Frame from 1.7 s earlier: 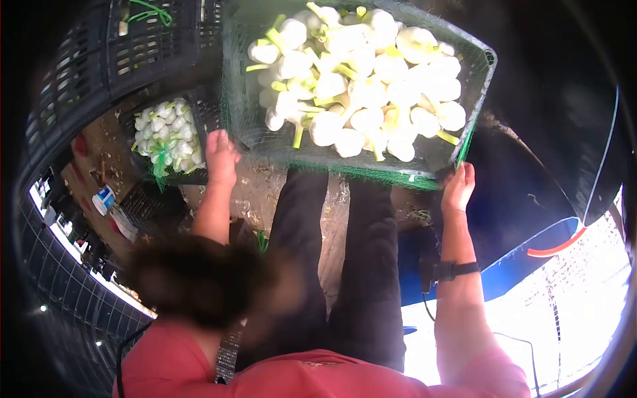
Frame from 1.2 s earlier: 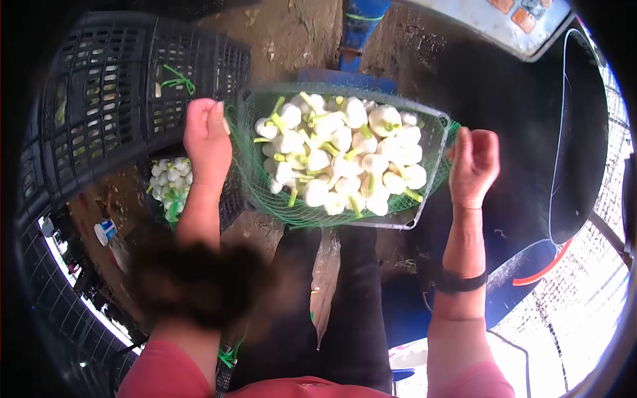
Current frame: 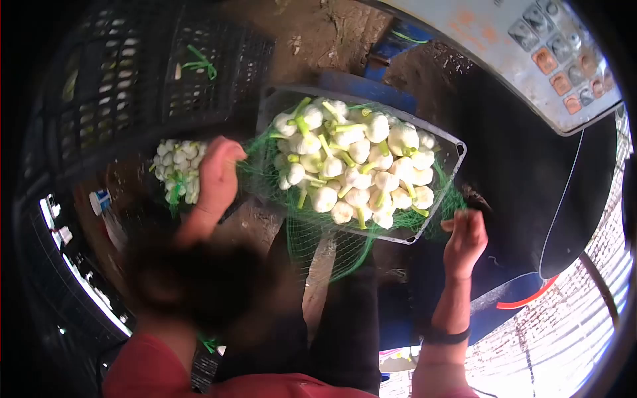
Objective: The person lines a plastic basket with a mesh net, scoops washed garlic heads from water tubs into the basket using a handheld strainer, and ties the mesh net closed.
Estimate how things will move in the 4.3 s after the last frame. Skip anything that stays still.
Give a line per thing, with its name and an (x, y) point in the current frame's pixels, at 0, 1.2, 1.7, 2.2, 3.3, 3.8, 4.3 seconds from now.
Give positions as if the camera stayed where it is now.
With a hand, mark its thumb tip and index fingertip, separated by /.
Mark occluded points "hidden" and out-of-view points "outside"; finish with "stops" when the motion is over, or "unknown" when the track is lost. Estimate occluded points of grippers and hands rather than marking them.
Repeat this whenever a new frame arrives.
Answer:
green mesh net: (348, 189) (332, 216) (332, 216) (332, 216) (332, 216) (356, 195) (359, 184)
white plastic tie strip: hidden hidden hidden (188, 316) hidden hidden (230, 155)
left hand: (236, 149)/(238, 155) (207, 303)/(207, 302) (196, 315)/(196, 315) (190, 321)/(187, 319) (218, 289)/(221, 282) (365, 191)/(390, 208) (385, 198)/(374, 175)
right hand: (460, 213)/(458, 218) (378, 308)/(381, 296) (247, 298)/(246, 294) (185, 324)/(184, 320) (245, 260)/(244, 251) (386, 187)/(385, 192) (317, 227)/(313, 223)

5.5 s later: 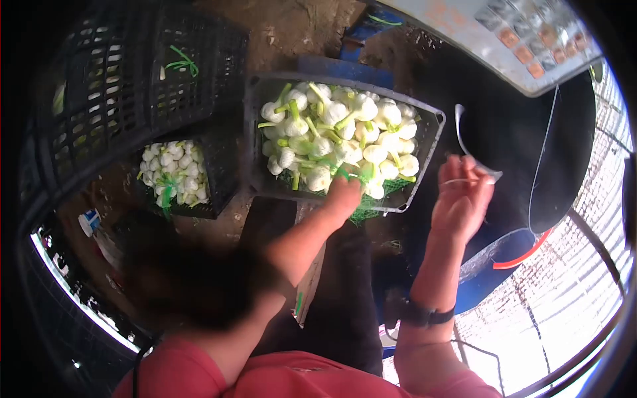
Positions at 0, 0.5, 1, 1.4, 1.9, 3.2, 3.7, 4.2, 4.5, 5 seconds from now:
green mesh net: (348, 171) (338, 167) (346, 169) (354, 169) (334, 164) (351, 178) (342, 177) (341, 174) (320, 152) (345, 166)
white plastic tie strip: (468, 154) (259, 187) (336, 171) (335, 221) (314, 152) (380, 201) (359, 186) (390, 171) (374, 172) (348, 174)
left hand: (357, 180)/(359, 171) (372, 212)/(374, 192) (352, 146)/(377, 170) (363, 158)/(368, 165) (359, 182)/(356, 177) (363, 159)/(363, 166) (364, 162)/(359, 177) (363, 161)/(356, 176) (363, 173)/(362, 173) (353, 154)/(351, 163)
right hand: (490, 178)/(477, 168) (342, 178)/(348, 179) (360, 191)/(359, 192) (352, 232)/(351, 230) (328, 177)/(329, 183) (389, 206)/(382, 208) (367, 188)/(361, 203) (403, 162)/(391, 161) (319, 167)/(314, 161) (345, 192)/(332, 182)

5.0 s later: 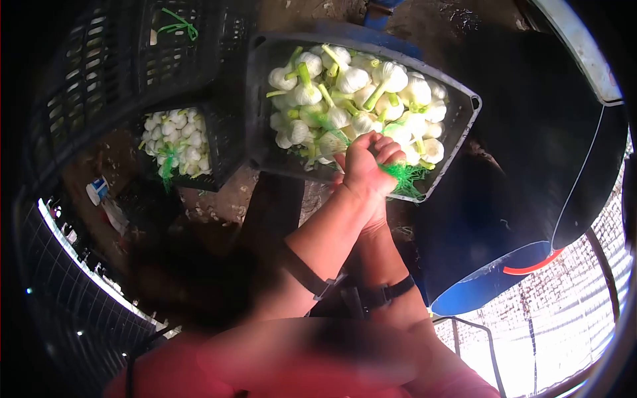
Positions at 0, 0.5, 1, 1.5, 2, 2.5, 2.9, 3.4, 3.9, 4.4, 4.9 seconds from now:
green mesh net: (363, 144) (365, 147) (362, 147) (356, 158) (355, 142) (367, 149) (351, 142) (363, 150) (358, 154) (353, 151) (373, 133)
white plastic tie strip: (367, 155) (338, 155) (373, 144) (405, 135) (390, 154) (395, 175) (393, 171) (390, 167) (387, 161) (368, 164) (379, 143)
left hand: (374, 132)/(371, 142) (377, 134)/(371, 145) (379, 134)/(374, 143) (370, 140)/(371, 156) (370, 148)/(370, 158) (367, 142)/(372, 152) (366, 151)/(371, 166) (367, 142)/(370, 149) (369, 149)/(363, 161) (369, 146)/(369, 157) (365, 135)/(358, 132)
right hand: (360, 174)/(346, 161) (356, 172)/(337, 158) (348, 174)/(338, 169) (437, 121)/(432, 134) (401, 176)/(395, 179) (389, 165)/(386, 166) (351, 176)/(352, 176) (360, 182)/(359, 174) (406, 150)/(399, 148) (374, 170)/(377, 169) (394, 138)/(397, 135)

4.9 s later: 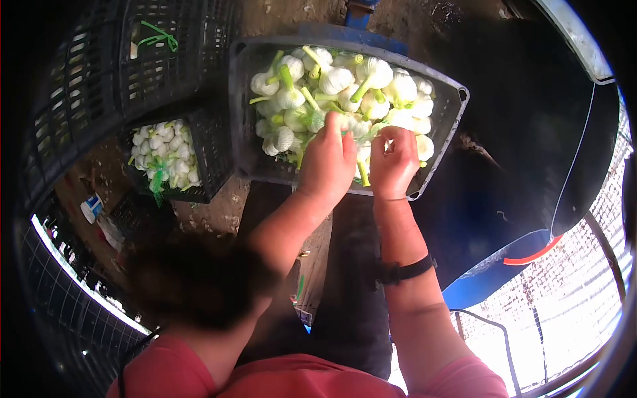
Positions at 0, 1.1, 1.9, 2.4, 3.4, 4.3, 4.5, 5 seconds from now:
green mesh net: (358, 131) (349, 157) (356, 160) stops
white plastic tie strip: (366, 142) (363, 148) (359, 134) (337, 123) (355, 122) (356, 130) (354, 139) (343, 147)
left hand: (351, 134)/(344, 132) (361, 129)/(355, 122) (350, 128)/(346, 142) (359, 141)/(368, 134) (351, 126)/(359, 127) (352, 125)/(360, 132) (353, 133)/(358, 134) (359, 129)/(363, 124)
right hand: (382, 136)/(385, 133) (359, 168)/(362, 168) (388, 122)/(381, 136) (359, 140)/(354, 136) (362, 131)/(361, 128) (365, 140)/(367, 136) (358, 154)/(361, 149) (370, 129)/(365, 124)

